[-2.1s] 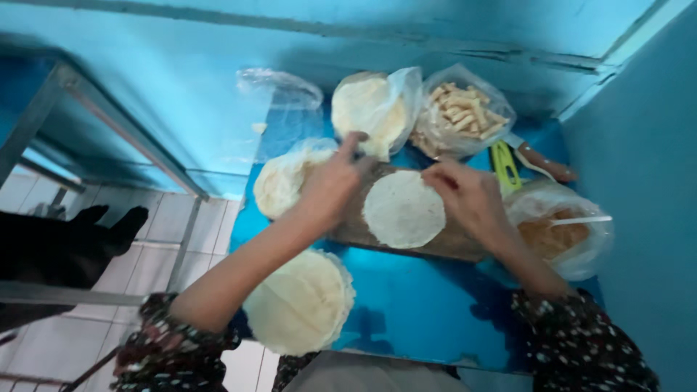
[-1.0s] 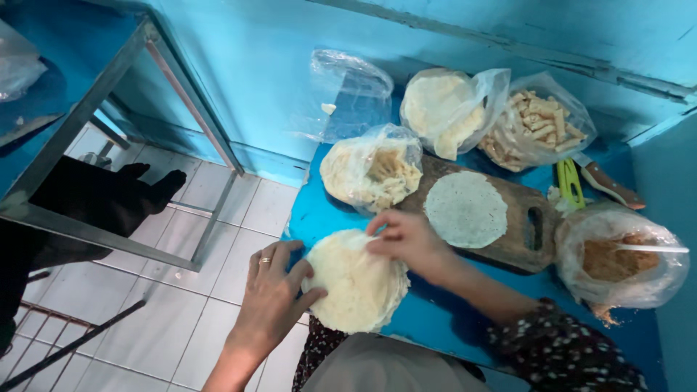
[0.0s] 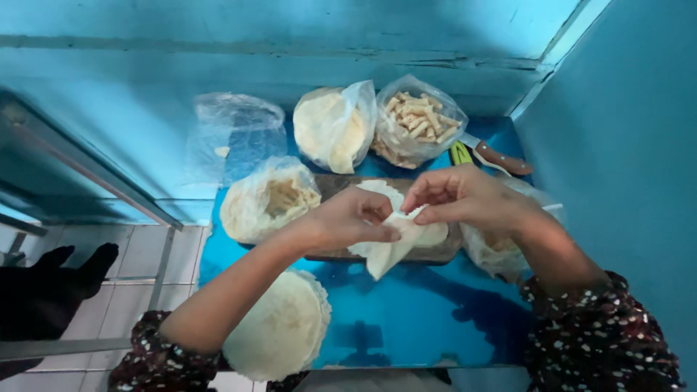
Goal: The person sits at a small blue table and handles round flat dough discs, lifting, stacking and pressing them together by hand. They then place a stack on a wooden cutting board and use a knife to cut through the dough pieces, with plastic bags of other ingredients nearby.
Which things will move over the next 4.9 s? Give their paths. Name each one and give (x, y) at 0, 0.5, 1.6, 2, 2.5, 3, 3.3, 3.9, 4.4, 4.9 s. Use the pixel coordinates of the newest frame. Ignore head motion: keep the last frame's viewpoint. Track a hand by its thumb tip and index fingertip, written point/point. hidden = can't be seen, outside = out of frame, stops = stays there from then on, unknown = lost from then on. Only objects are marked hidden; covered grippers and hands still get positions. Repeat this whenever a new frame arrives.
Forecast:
round thin dough wrapper: (390, 242) (383, 185) (375, 221) (375, 215) (374, 213) (374, 212) (372, 209) (374, 219) (376, 220) (369, 220)
left hand: (399, 239)/(390, 232) (362, 191)/(358, 174) (345, 266)/(347, 253) (353, 254)/(350, 249) (359, 245)/(356, 244) (359, 251)/(357, 242) (360, 241)/(358, 239) (361, 269)/(359, 256) (349, 217)/(344, 199) (277, 197)/(266, 180)
right hand: (419, 220)/(407, 210) (410, 185)/(404, 179) (428, 247)/(414, 239) (404, 250)/(400, 244) (398, 239)/(399, 233) (395, 235)/(396, 230) (394, 237)/(398, 232) (406, 254)/(400, 237) (408, 223)/(408, 217) (384, 234)/(383, 221)

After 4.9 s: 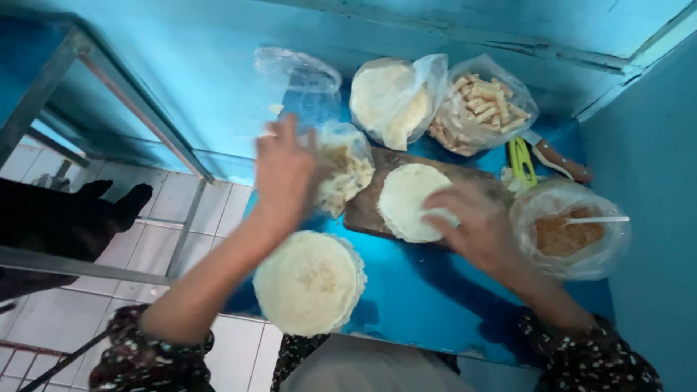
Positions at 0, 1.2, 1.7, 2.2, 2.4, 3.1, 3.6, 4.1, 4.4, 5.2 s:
round thin dough wrapper: (307, 282) (307, 282) (307, 282) (307, 269) (305, 280) (308, 264) (302, 260) (339, 177) (398, 249) (418, 199)
folded dough scrap: (396, 135) (409, 117) stops
left hand: (321, 164)/(314, 146) (274, 199)/(267, 171) (227, 273)/(222, 252) (286, 276)/(281, 273) (292, 264)/(287, 261) (293, 289)/(290, 273) (325, 331)/(333, 308) (344, 345)/(321, 292) (379, 226)/(387, 199) (387, 230)/(396, 209)
right hand: (427, 219)/(428, 206) (413, 90)/(410, 86) (413, 133)/(412, 127) (348, 272)/(343, 263) (341, 302)/(331, 278) (341, 256)/(341, 256) (324, 229)/(329, 233) (344, 123)/(330, 136) (409, 219)/(386, 184) (459, 234)/(445, 217)

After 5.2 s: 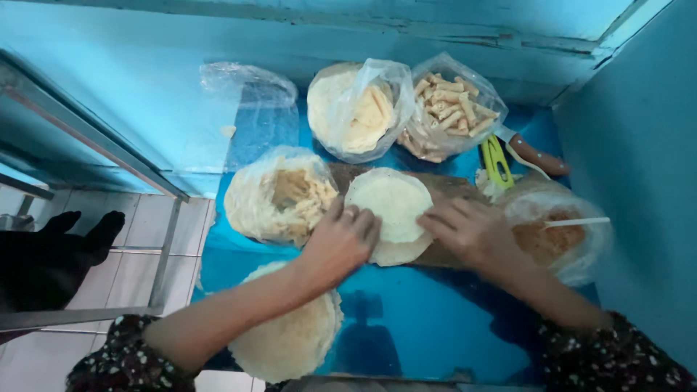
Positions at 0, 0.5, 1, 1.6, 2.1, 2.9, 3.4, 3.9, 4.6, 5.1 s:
round thin dough wrapper: (286, 335) (286, 335) (286, 335) (286, 335) (286, 335) (286, 335) (286, 335) (286, 335) (287, 295) (281, 296)
clear plastic bag of small dough rolls: (452, 109) (452, 109) (452, 109) (439, 103) (434, 83) (437, 83) (440, 88) stops
left hand: (364, 239)/(371, 217) (368, 261)/(378, 238) (376, 277)/(379, 242) (421, 86)/(395, 112) (392, 65)/(393, 83) (397, 60)/(390, 78) (408, 85)/(391, 103) (314, 221)/(295, 196) (297, 327)/(303, 316) (308, 318)/(318, 318)
right hand: (439, 236)/(422, 220) (444, 248)/(426, 229) (449, 249)/(427, 235) (471, 81)/(469, 98) (468, 39)/(473, 41) (476, 42)/(480, 49) (482, 62)/(491, 74) (377, 244)/(370, 231) (327, 268)/(326, 275) (320, 308)/(317, 298)

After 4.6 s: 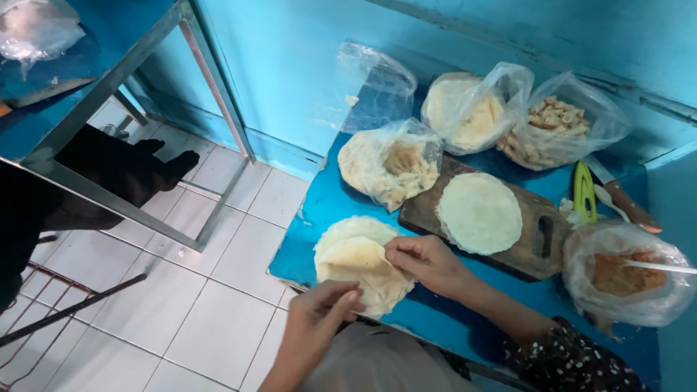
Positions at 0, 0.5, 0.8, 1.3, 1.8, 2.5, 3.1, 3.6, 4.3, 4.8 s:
round thin dough wrapper: (357, 262) (354, 260) (353, 262) (355, 262) (355, 266) (383, 216) (397, 198) (477, 142) (497, 220) (510, 168)
left hand: (351, 297)/(357, 290) (361, 293)/(368, 297) (364, 300)/(367, 301) (363, 305)/(368, 306) (357, 315)/(353, 311) (357, 320)/(354, 315) (367, 301)/(373, 278) (392, 285)/(387, 232) (490, 204)/(490, 199) (481, 160)/(497, 149)
right hand: (388, 256)/(383, 262) (379, 287)/(377, 277) (377, 300)/(376, 285) (375, 310)/(374, 284) (383, 267)/(382, 266) (399, 195)/(398, 173) (424, 169)/(417, 161) (506, 126)/(498, 117) (528, 214)/(523, 204) (545, 181)/(548, 173)

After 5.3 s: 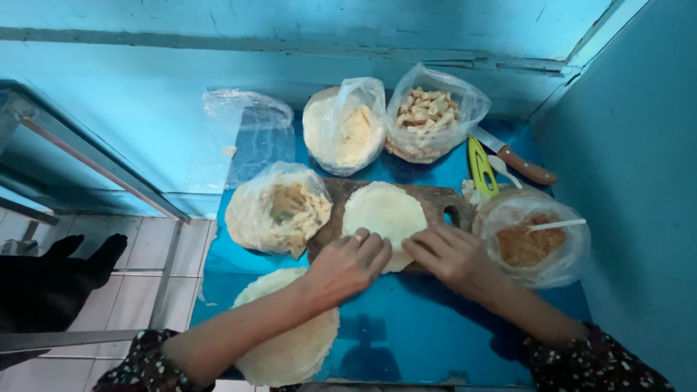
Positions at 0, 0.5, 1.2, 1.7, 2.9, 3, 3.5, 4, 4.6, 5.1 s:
round thin dough wrapper: (289, 339) (289, 339) (289, 339) (289, 339) (262, 329) (265, 317) (264, 309) (257, 326) (290, 294) (290, 294)
left hand: (370, 266)/(378, 245) (358, 275)/(374, 259) (368, 220)/(367, 198) (368, 250)/(371, 244) (230, 359)/(228, 346) (249, 356)/(241, 348) (312, 313)/(315, 307) (309, 321)/(314, 318) (309, 331)/(313, 329) (294, 334)/(288, 330)
right hand: (416, 266)/(410, 246) (425, 267)/(398, 255) (416, 204)/(407, 188) (395, 253)/(398, 247) (328, 335)/(325, 324) (324, 320)/(324, 313) (322, 283)/(320, 284) (317, 307)/(312, 302) (338, 230)/(333, 238) (335, 226)/(328, 225)

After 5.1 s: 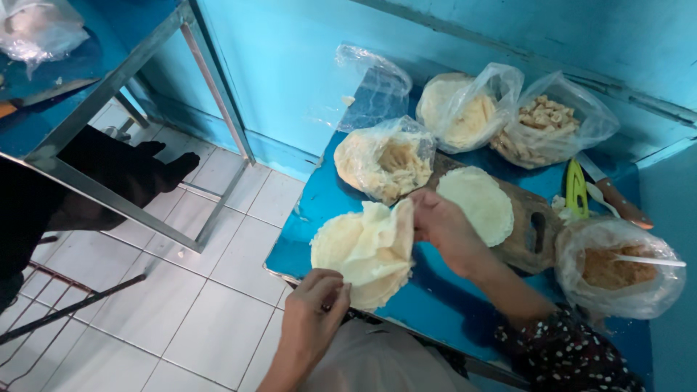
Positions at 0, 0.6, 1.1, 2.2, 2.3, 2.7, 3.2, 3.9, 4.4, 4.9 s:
round thin dough wrapper: (382, 241) (381, 247) (387, 225) (486, 223) (498, 224) (508, 174) (468, 215) (463, 219) (463, 220) (468, 215)
left hand: (349, 287)/(343, 282) (353, 266)/(357, 237) (340, 254)/(336, 248) (458, 250)/(471, 182) (488, 224)/(497, 200) (461, 174)/(470, 172) (433, 249)/(450, 228) (433, 184)/(438, 176) (427, 187)/(437, 179) (430, 207)/(427, 203)
right hand: (417, 205)/(408, 202) (403, 233)/(391, 198) (427, 199)/(421, 196) (473, 201)/(476, 195) (485, 208)/(488, 199) (524, 186)/(521, 171) (490, 260)/(478, 238) (481, 196)/(487, 190) (477, 191)/(489, 193) (492, 187)/(494, 175)

